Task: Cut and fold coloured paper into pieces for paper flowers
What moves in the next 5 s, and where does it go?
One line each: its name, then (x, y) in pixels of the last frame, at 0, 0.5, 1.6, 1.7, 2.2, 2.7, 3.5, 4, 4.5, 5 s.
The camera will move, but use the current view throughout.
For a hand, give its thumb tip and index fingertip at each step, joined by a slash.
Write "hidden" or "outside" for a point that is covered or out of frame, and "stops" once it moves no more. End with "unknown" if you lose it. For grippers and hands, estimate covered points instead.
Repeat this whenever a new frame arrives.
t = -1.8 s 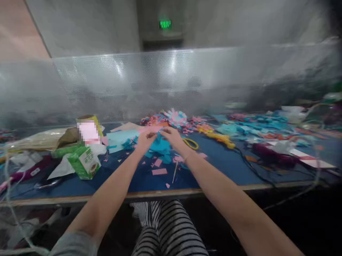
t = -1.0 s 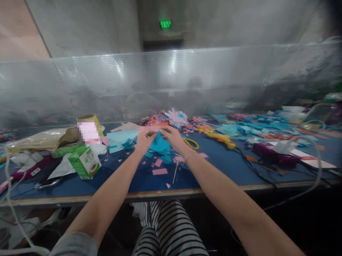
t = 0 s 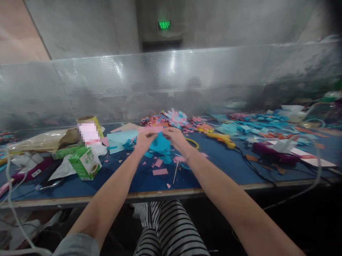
right hand: (161, 130)/(162, 132) (161, 131)/(163, 133) (155, 140)/(155, 139) (156, 137)/(157, 137) (156, 142)/(157, 142) (158, 146)/(160, 144) (160, 134)/(163, 137) (159, 135)/(162, 137) (160, 134)/(162, 137) (156, 141)/(160, 142)

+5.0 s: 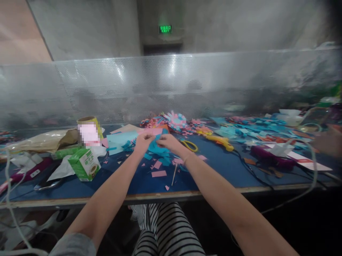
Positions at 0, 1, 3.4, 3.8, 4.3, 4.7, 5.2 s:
pink and blue layered paper strip: (155, 132) (156, 134) (139, 128) stops
left hand: (155, 136)/(154, 137) (157, 139)/(155, 138) (149, 130)/(146, 132) stops
right hand: (155, 143)/(159, 143) (162, 135)/(165, 134) unknown

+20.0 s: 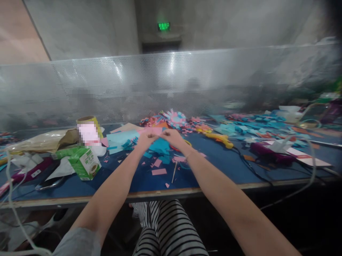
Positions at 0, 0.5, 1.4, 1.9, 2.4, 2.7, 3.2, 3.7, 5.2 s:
left hand: (159, 137)/(158, 138) (156, 133)/(154, 134) (160, 137)/(159, 137) (159, 137)/(158, 135) (157, 138)/(157, 135) (156, 134)/(156, 135) (159, 136)/(154, 131) (159, 137)/(153, 132) (161, 137)/(158, 137)

